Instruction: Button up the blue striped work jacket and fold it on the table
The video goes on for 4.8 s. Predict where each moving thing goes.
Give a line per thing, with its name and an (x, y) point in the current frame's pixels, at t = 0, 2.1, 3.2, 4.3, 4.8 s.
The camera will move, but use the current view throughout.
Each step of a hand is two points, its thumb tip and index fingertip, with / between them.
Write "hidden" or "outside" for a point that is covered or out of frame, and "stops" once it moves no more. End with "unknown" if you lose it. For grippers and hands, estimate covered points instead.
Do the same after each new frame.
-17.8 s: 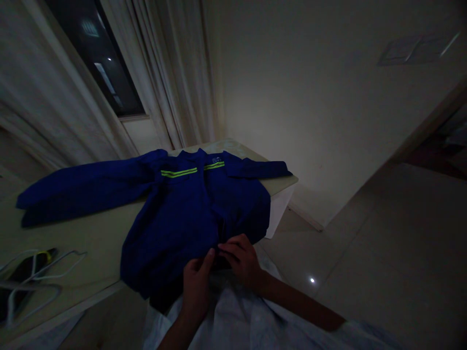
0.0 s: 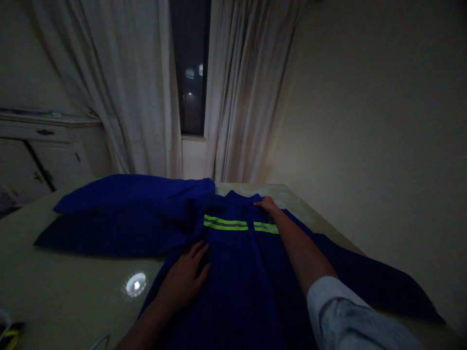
blue striped work jacket: (244, 272) (245, 297) (244, 298) (234, 310) outside
right hand: (249, 201)/(252, 198) (251, 246)/(253, 220) (255, 221)/(245, 215) outside outside

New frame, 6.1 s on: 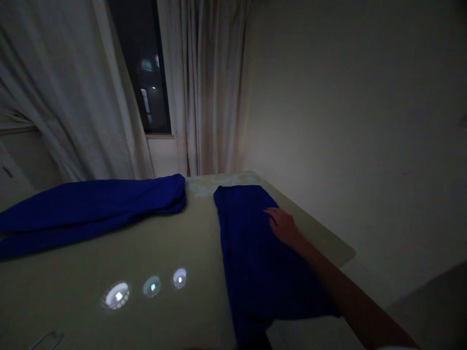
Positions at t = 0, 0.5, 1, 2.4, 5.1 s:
blue striped work jacket: (263, 255) (266, 202) (266, 184) stops
right hand: (267, 221)/(260, 212) (244, 219)/(236, 212) (213, 226)/(213, 217) (269, 211)/(269, 204) unknown

